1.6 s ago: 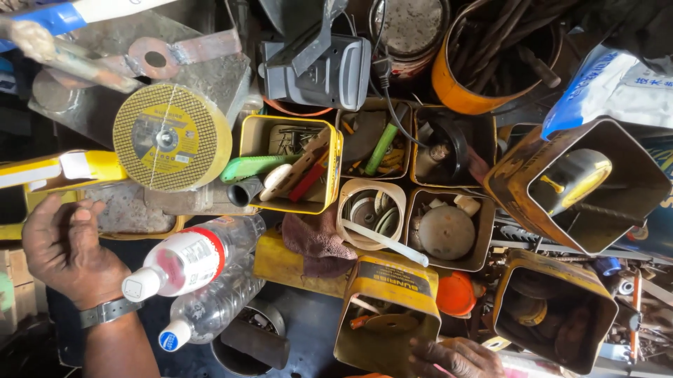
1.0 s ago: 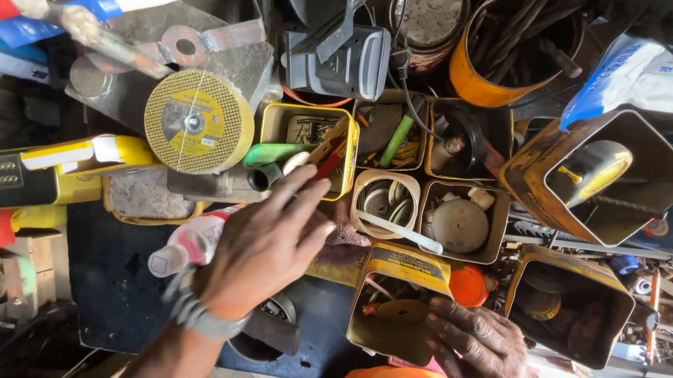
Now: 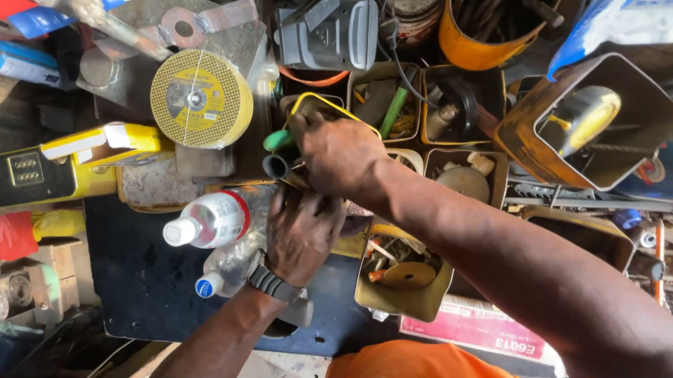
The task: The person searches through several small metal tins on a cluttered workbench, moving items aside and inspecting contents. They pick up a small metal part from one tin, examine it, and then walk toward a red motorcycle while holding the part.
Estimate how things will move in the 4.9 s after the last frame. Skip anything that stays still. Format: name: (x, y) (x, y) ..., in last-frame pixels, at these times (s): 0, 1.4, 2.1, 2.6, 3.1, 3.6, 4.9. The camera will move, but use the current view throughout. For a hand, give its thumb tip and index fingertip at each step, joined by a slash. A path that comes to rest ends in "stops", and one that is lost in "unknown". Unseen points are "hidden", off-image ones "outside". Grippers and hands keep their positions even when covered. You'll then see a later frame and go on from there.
bright yellow square tin: (321, 131) (334, 243) (347, 270) (315, 258) (286, 257) (295, 310) (323, 279)
flat wooden cutout: hidden (584, 212) (603, 257) (442, 272) (317, 283) stops
green plastic tool: (280, 140) (658, 237) (554, 238) (332, 294) (330, 272) stops
rusty yellow tin of bolts: (300, 105) (300, 105) (300, 105) (300, 105) (300, 105) (300, 105) (386, 259)
metal ring: hidden (312, 115) (312, 115) (312, 115) (312, 115) (312, 115) (375, 215)
small yellow-labelled disc: hidden hidden (309, 140) (309, 140) (309, 140) (309, 140) (362, 263)
left hand: (346, 199)/(339, 200) (327, 333)/(327, 322) (328, 350)/(333, 345) (327, 330)/(332, 325) (289, 329)/(292, 329) (318, 358)/(309, 364) (347, 313)/(348, 309)
right hand: (309, 159)/(310, 140) (625, 233)/(605, 188) (656, 294)/(608, 243) (336, 350)/(332, 304) outside/(300, 353) (364, 164)/(352, 158) (441, 303)/(425, 294)

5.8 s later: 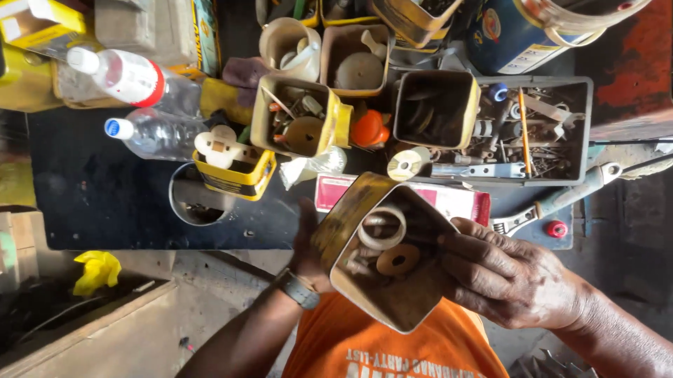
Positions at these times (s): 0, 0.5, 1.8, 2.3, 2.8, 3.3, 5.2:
rusty yellow tin of bolts: (387, 252) (400, 238) (328, 228) (326, 219) (334, 221) (338, 235) (332, 188)
metal ring: (382, 228) (408, 231) (432, 242) (406, 246) (423, 208) (433, 160) hidden
small yellow-labelled disc: (397, 259) hidden (341, 239) (339, 235) (333, 247) (324, 260) (330, 176)
left hand: (301, 199)/(386, 211) (337, 231)/(378, 186) (267, 208)/(328, 190) (265, 194)/(319, 186) (268, 186)/(287, 199) (290, 177)/(354, 199) (257, 158)/(318, 167)
right hand: (455, 281)/(440, 275) (424, 247)/(410, 227) (436, 268)/(441, 262) (420, 266)/(424, 259) (428, 238)/(434, 229) (432, 204)/(431, 193) (396, 239)/(380, 213)

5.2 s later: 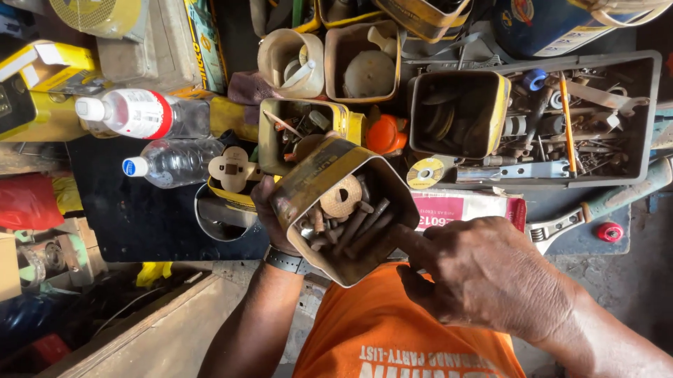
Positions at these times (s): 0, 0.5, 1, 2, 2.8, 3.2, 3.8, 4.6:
rusty yellow tin of bolts: (343, 210) (343, 217) (333, 217) (342, 225) (347, 216) (347, 216) (331, 204) (338, 223)
small yellow-labelled disc: (341, 196) (360, 212) (381, 229) (385, 238) (392, 227) (396, 222) (379, 216) (384, 226)
rusty bolt: hidden hidden hidden hidden hidden (413, 187) (367, 197) hidden
left hand: (266, 182)/(326, 189) (269, 178)/(328, 163) (251, 173)/(312, 142) (266, 176)/(301, 169) (278, 183)/(323, 166) (273, 184)/(315, 169) (264, 183)/(306, 154) (279, 247)/(311, 205)
right hand: (411, 267)/(393, 237) (399, 254)/(368, 219) (406, 266)/(399, 240) (396, 298)/(385, 270) (364, 199)/(361, 193) (399, 185)/(402, 175) (379, 205)/(360, 188) (373, 260)/(352, 251)

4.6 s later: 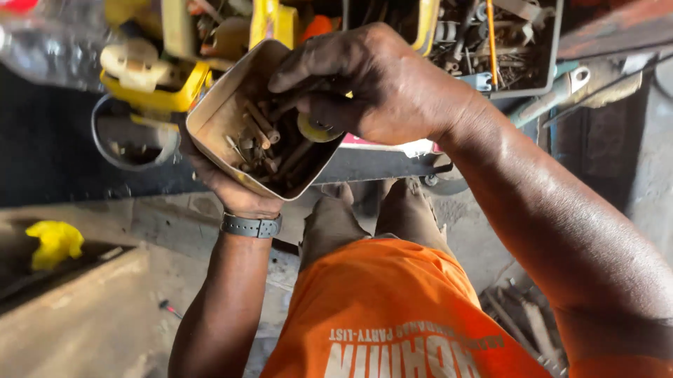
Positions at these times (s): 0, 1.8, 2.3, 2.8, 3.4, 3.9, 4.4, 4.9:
rusty yellow tin of bolts: (268, 121) (344, 340) hidden hidden (370, 286) (309, 168) (268, 151) (303, 170)
metal ring: hidden hidden (393, 127) (403, 166) (468, 202) hidden hidden hidden
small yellow-labelled disc: (319, 126) hidden hidden hidden (384, 261) (339, 151) (289, 134) (340, 162)
rusty bolt: hidden hidden hidden hidden (376, 253) (364, 221) (351, 184) (335, 140)
left hand: (196, 138)/(238, 101) (365, 303)/(374, 293) unknown
right hand: (299, 106)/(275, 93) (387, 142)/(386, 131) (385, 135)/(390, 123) (413, 177)/(406, 171) (483, 236)/(483, 225) (377, 181)/(377, 151) (307, 151)/(298, 116) (365, 179)/(359, 147)

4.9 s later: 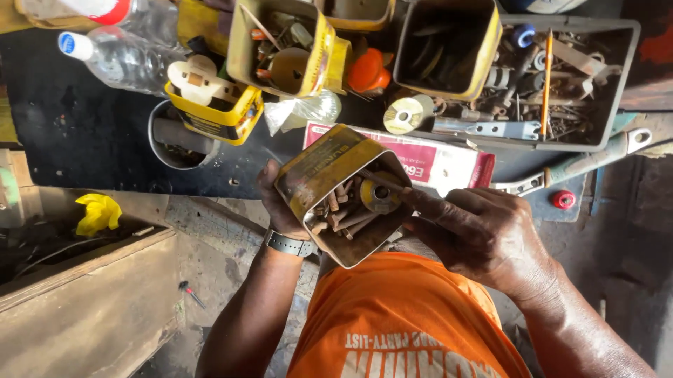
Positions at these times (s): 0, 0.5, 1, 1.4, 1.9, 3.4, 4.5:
rusty yellow tin of bolts: (344, 194) (373, 187) (350, 186) (333, 190) (334, 218) (344, 191) (307, 184)
metal ring: hidden hidden (442, 205) (437, 202) (411, 188) hidden (303, 182)
small yellow-labelled disc: (381, 192) (410, 175) (384, 172) (366, 179) (365, 216) hidden hidden
rusty bolt: (384, 181) (406, 173) (426, 166) (429, 170) (395, 158) hidden (341, 197)
left hand: (269, 162)/(325, 159) (315, 152)/(361, 143) (281, 152)/(333, 140) (265, 149)/(316, 152) (285, 177)/(331, 169) (284, 167)/(331, 164) (258, 173)/(296, 150)
right hand: (407, 221)/(407, 193) (387, 201)/(393, 201) (453, 164)/(443, 146) (455, 163)/(440, 145) (414, 155)/(405, 147) (328, 218)/(319, 213) (348, 178)/(348, 169)

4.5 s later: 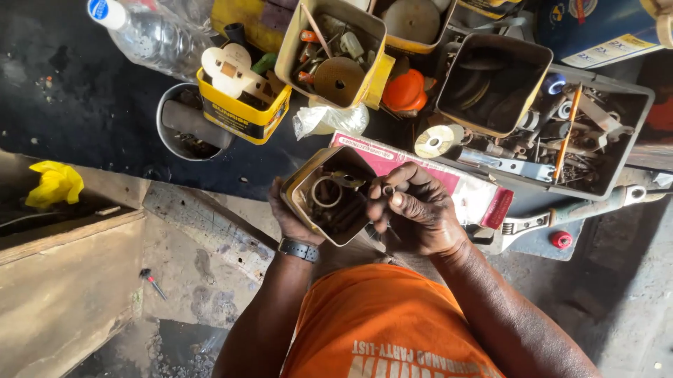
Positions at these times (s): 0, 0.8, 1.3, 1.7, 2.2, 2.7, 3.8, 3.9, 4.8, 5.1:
rusty yellow tin of bolts: (331, 194) (277, 171) (277, 171) (277, 171) (277, 171) (277, 171) (277, 171) (277, 171) (277, 171) hidden
metal ring: (327, 191) (272, 179) (272, 179) (272, 179) (272, 179) (272, 179) (272, 179) (272, 179) hidden hidden
rusty bolt: (379, 215) (209, 182) (301, 198) (341, 211) (353, 216) (367, 214) (431, 229) (456, 243) (561, 336) outside
small metal nut: (388, 190) (347, 188) (321, 186) (356, 203) hidden hidden hidden hidden hidden hidden
left hand: (283, 176)/(323, 156) (224, 192)/(218, 185) (290, 213)/(295, 198) (322, 220)/(332, 208) (333, 225)/(346, 216) (347, 222)/(360, 214) (415, 235)/(428, 231) (439, 246)/(453, 243) (560, 333)/(538, 334) outside
right hand: (390, 198)/(388, 188) (304, 201)/(304, 193) (324, 196)/(317, 180) (360, 214)/(353, 198) (370, 211)/(367, 212) (386, 201)/(390, 233) (443, 229)/(442, 242) (465, 225)/(459, 262) (568, 352)/(577, 350) outside

